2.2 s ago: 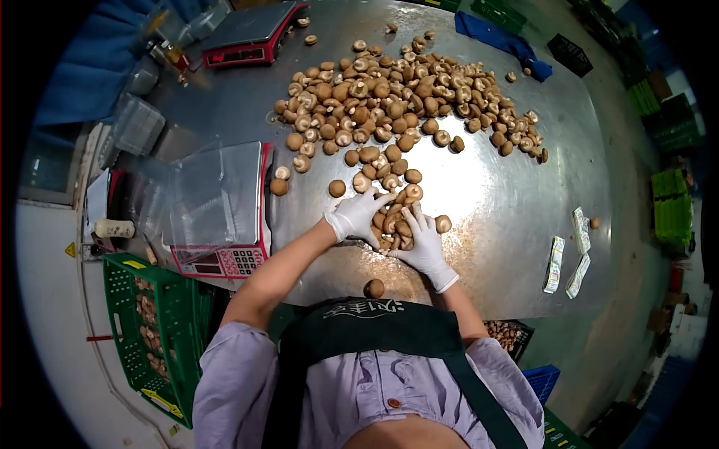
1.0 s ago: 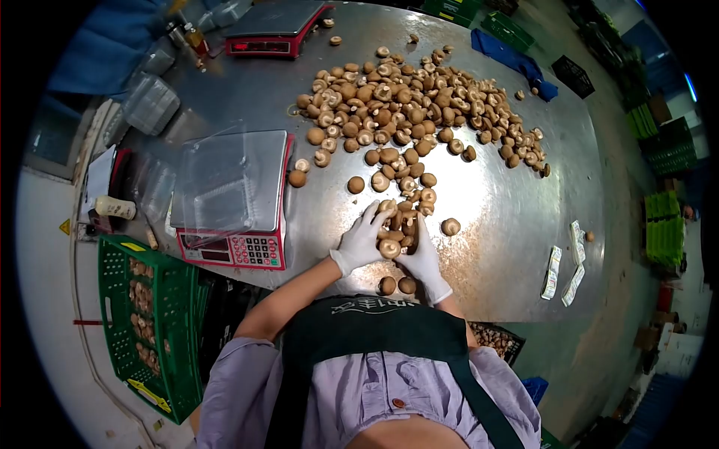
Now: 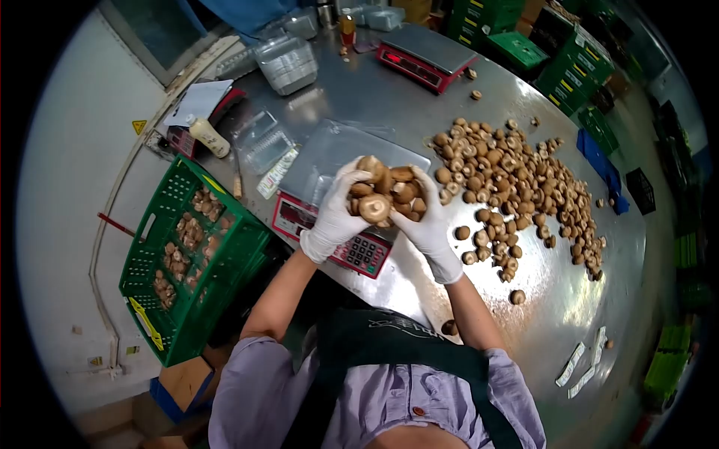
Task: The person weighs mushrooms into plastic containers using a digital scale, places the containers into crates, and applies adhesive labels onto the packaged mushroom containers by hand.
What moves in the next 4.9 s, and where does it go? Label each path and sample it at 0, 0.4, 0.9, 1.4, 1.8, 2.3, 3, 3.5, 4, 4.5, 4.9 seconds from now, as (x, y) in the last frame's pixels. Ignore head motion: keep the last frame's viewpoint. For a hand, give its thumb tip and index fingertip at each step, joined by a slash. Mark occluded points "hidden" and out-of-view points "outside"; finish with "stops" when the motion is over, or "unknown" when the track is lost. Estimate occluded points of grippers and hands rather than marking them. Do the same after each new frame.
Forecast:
double handful of mushrooms: (384, 193) (344, 191) (343, 193) (353, 194) (347, 194) stops
small handful of mushrooms: (449, 328) (453, 323) (458, 316) (475, 329) (457, 270) (403, 201) (395, 186) (392, 188) (396, 183) (373, 191) (376, 191)
left hand: (386, 216)/(373, 176) (332, 217)/(337, 181) (328, 207)/(325, 181) (355, 203)/(359, 187) (358, 169)/(348, 168) (356, 170)/(356, 169) (350, 168)/(348, 166) (364, 173)/(362, 172) (294, 152)/(298, 155) (264, 201)/(269, 202) (242, 184)/(239, 164)
right hand: (390, 212)/(413, 170) (352, 193)/(359, 169) (451, 308)/(475, 304) (467, 322)/(477, 319) (454, 246)/(454, 240) (399, 169)/(394, 168) (392, 156)/(388, 155) (393, 158)/(390, 158) (394, 154)/(391, 154) (360, 184)/(370, 156) (446, 198)/(453, 187)

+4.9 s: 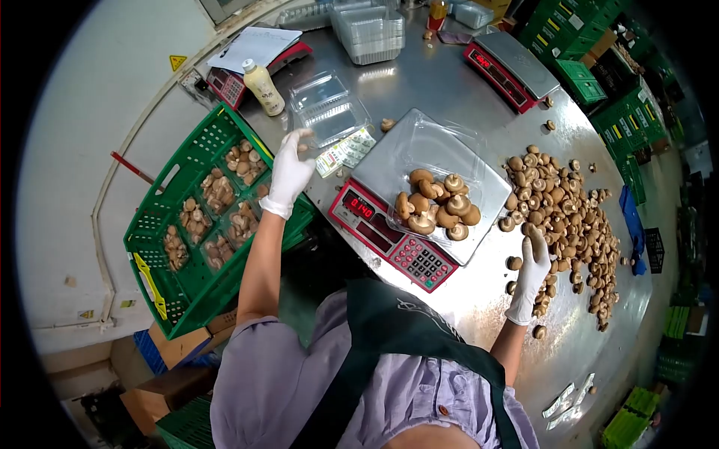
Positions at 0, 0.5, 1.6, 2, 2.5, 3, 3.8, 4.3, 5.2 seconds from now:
clear plastic clamshell container: (439, 185) (439, 185) (439, 185) (439, 185) (439, 185) (439, 185) (439, 185) (443, 184) (441, 202)
left hand: (310, 161)/(312, 136) (374, 131)/(372, 115) (422, 179)/(419, 167) (414, 167)/(409, 156) (420, 168)/(418, 158) (408, 187)/(414, 171) (399, 128)/(399, 125) (420, 111)/(415, 115) (397, 212)/(393, 205)
right hand: (526, 238)/(532, 227) (518, 243)/(521, 233) (510, 225)/(524, 209) (468, 182)/(471, 160) (501, 205)/(498, 195) (430, 205)/(440, 186) (493, 278)/(503, 275) (433, 247)/(448, 226) (483, 235)/(478, 233)

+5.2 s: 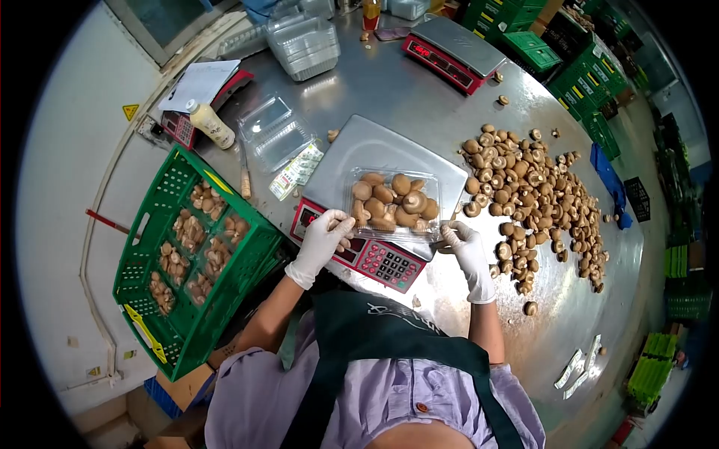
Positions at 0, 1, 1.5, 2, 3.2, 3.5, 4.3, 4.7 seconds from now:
clear plastic clamshell container: (392, 203) (397, 202) (378, 264) (338, 245) (184, 330) stops
double handful of mushrooms: (392, 203) (397, 202) (378, 263) (339, 245) (184, 330) stops
strip of adhesive labels: (295, 172) (295, 172) (295, 172) (295, 172) (296, 170) (308, 168) (297, 218) (278, 317)
left hand: (350, 222)/(346, 216) (353, 229)/(350, 226) (338, 237)/(326, 225) (297, 276)/(300, 246) (277, 184)/(273, 179) (289, 177)/(283, 171) (284, 276)/(263, 244) (276, 350)/(269, 337)
right hand: (442, 227)/(438, 226) (437, 236)/(438, 233) (428, 241)/(431, 240) (359, 292)/(357, 278) (358, 280)/(358, 273) (370, 281)/(371, 277) (306, 288)/(304, 241) (261, 292)/(250, 270)

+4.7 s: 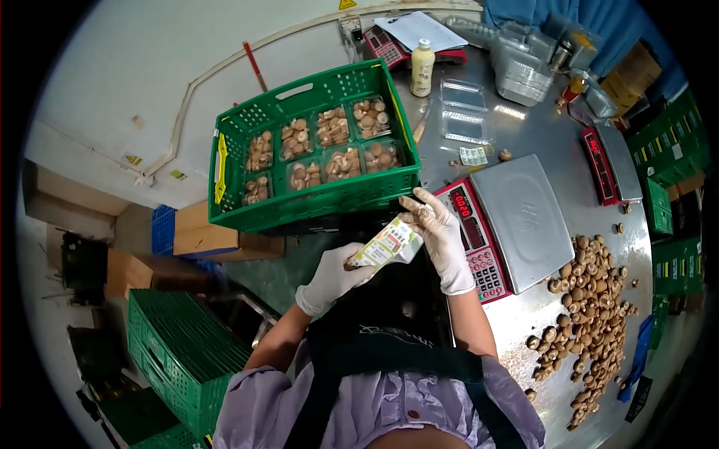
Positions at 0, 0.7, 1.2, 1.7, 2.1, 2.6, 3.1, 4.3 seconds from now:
strip of adhesive labels: (388, 245) (323, 206) (293, 192) (281, 193) (277, 194) (276, 189) (256, 193) (234, 206)
scrap of white backing paper: hidden hidden hidden hidden (291, 117) (256, 152) hidden hidden
left hand: (370, 267)/(371, 253) (303, 217)/(307, 209) (272, 201)/(278, 197) (268, 196)/(271, 192) (267, 191)/(268, 193) (266, 181)/(268, 175) (248, 189)/(248, 189) (213, 187)/(212, 190)
right hand: (421, 212)/(415, 191) (318, 193)/(318, 191) (279, 184)/(276, 169) (274, 193)/(269, 183) (302, 117)/(304, 118) (255, 142)/(257, 140) (228, 165)/(229, 165) (235, 150)/(235, 142)

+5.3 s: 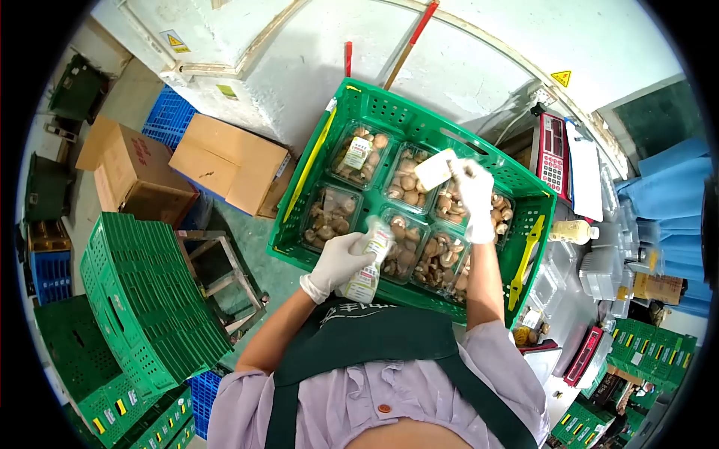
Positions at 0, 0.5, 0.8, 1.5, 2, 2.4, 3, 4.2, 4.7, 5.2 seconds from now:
strip of adhesive labels: (368, 263) (365, 242) (378, 249) (395, 253) (423, 265) (442, 259) (424, 259) (249, 281) (315, 265) (329, 250)
white and green label: (435, 169) (418, 177) stops
white and green label: hidden hidden hidden hidden hidden (464, 238) (495, 219) stops
white and green label: hidden hidden hidden hidden hidden hidden hidden hidden (334, 242) (397, 245)
left hand: (374, 256)/(368, 245) (361, 242)/(363, 233) (378, 237)/(378, 225) (397, 253)/(396, 241) (417, 255)/(420, 238) (435, 275)/(427, 259) (428, 267)/(427, 251) (258, 285)/(254, 274) (328, 257)/(323, 241) (330, 264)/(325, 252)
right hand: (443, 170)/(444, 173) (416, 176)/(428, 163) (394, 236)/(400, 230) (470, 194)/(479, 190) (442, 238)/(440, 232) (469, 235)/(469, 235) (496, 215)/(510, 205) (322, 222)/(328, 207) (336, 252)/(344, 248) (399, 246)/(409, 236)

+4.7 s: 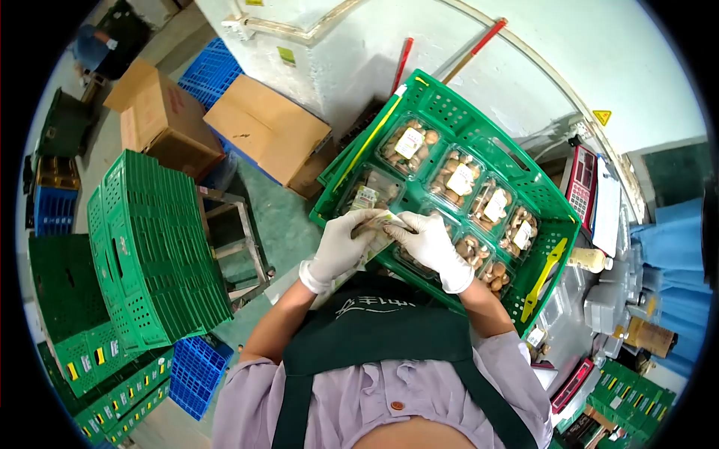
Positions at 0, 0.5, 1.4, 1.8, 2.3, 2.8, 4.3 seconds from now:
strip of adhesive labels: (365, 238) (381, 226) (418, 262) (433, 277) (431, 264) (396, 237) hidden
white and green label: (385, 220) (431, 239) (451, 239) (451, 239) (451, 239) (451, 239) hidden
white and green label: hidden hidden hidden hidden (496, 241) (476, 272) hidden
left hand: (383, 232)/(379, 216) (380, 240)/(375, 228) (429, 256)/(423, 251) (448, 265)/(441, 254) (401, 238)/(398, 234) (390, 226)/(392, 222) (235, 402)/(207, 396)
right hand: (390, 229)/(396, 227) (435, 240)/(445, 232) (516, 231)/(510, 233) (461, 261)/(454, 255) (506, 238)/(509, 224) (476, 272)/(484, 265) (241, 371)/(241, 371)

